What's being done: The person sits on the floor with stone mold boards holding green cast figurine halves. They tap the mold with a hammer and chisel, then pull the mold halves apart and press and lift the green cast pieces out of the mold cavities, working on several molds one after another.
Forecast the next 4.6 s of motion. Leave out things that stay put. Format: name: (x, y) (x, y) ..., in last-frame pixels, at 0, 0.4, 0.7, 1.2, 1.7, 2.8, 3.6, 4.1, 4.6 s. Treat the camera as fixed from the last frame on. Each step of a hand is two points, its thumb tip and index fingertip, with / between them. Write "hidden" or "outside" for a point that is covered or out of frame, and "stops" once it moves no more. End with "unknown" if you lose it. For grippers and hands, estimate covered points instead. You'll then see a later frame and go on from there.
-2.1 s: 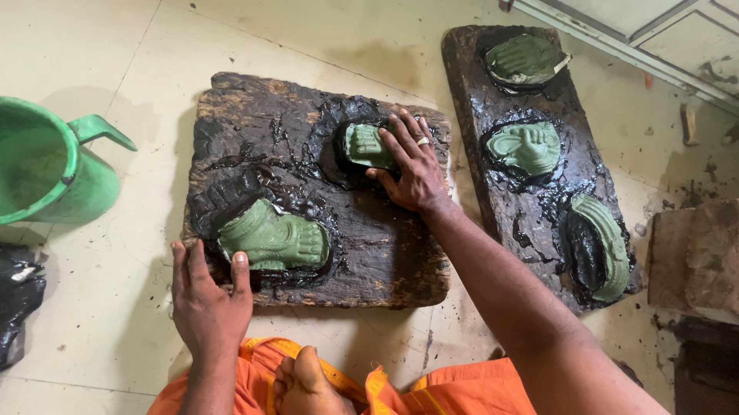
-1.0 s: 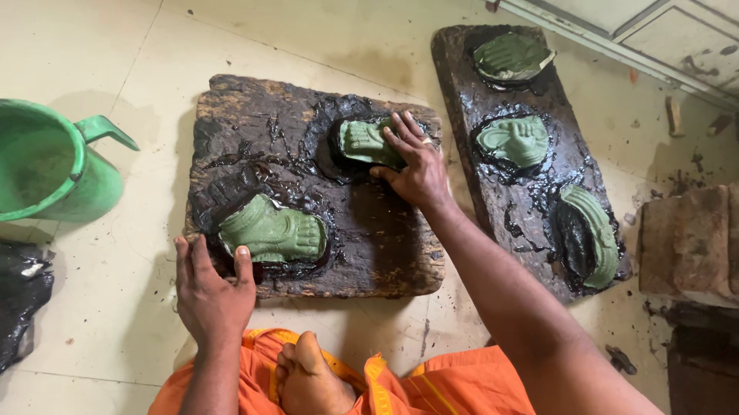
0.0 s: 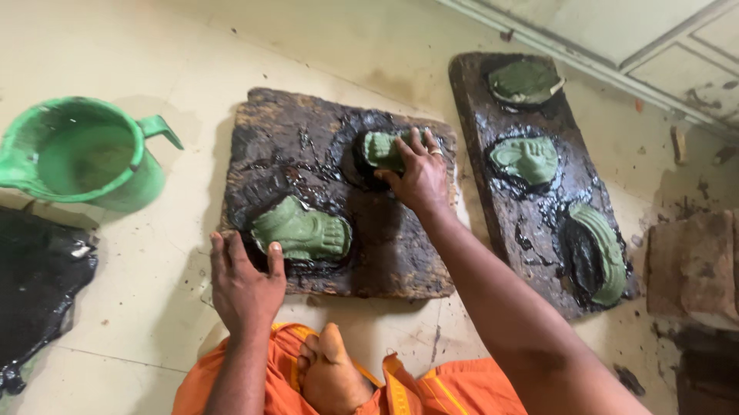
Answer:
left hand: (274, 242)/(233, 229) (277, 244)/(236, 232) (280, 245)/(239, 232) (280, 248)/(241, 235) (284, 246)/(235, 228) (377, 186)/(325, 145) (405, 158)/(342, 104) (411, 152)/(360, 104) (400, 98)/(400, 113)
right hand: (374, 174)/(396, 134) (354, 164)/(381, 129) (358, 159)/(384, 122) (361, 134)/(382, 114) (348, 130)/(396, 107) (404, 127)/(407, 109) (403, 127)/(405, 116) (406, 129)/(408, 115) (409, 129)/(410, 113)

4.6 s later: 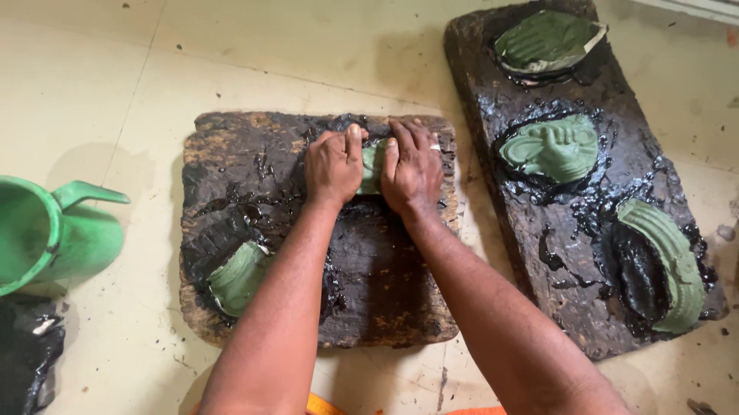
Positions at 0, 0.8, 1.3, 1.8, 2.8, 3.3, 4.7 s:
square wooden mold board with two green casts: (320, 227) (320, 227) (320, 227) (320, 227) (320, 227) (318, 224) (318, 203)
left hand: (365, 103)/(374, 117) (334, 96)/(367, 116) (334, 99)/(365, 119) (376, 201)/(357, 113) (370, 209)/(353, 119) (375, 207)/(346, 119) (268, 185)/(230, 137)
right hand: (390, 133)/(392, 110) (392, 131)/(395, 109) (373, 218)/(390, 127) (354, 216)/(375, 128) (355, 184)/(373, 133) (379, 159)/(380, 119) (386, 136)/(409, 95)

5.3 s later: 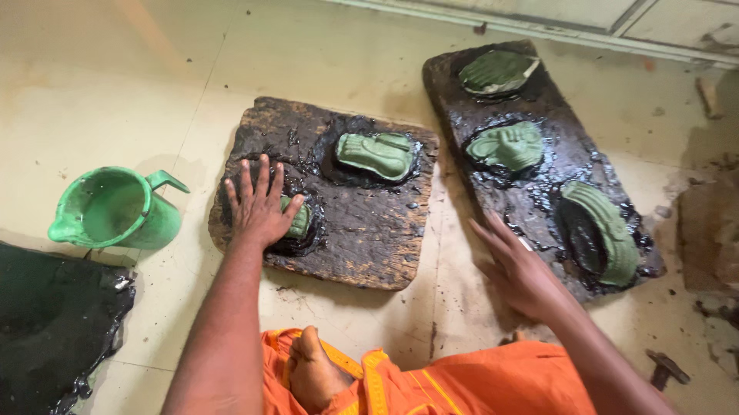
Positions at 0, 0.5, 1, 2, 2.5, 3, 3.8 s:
left hand: (313, 184)/(288, 142) (301, 297)/(283, 261) (283, 262)/(242, 229) (284, 267)/(287, 225) (285, 255)/(286, 229) (334, 216)/(299, 181) (323, 198)/(295, 180)
right hand: (483, 268)/(478, 221) (624, 384)/(644, 362) (648, 367)/(663, 360) (638, 352)/(652, 345) (643, 373)/(657, 368) (655, 381)/(659, 371) (659, 396)/(662, 383)

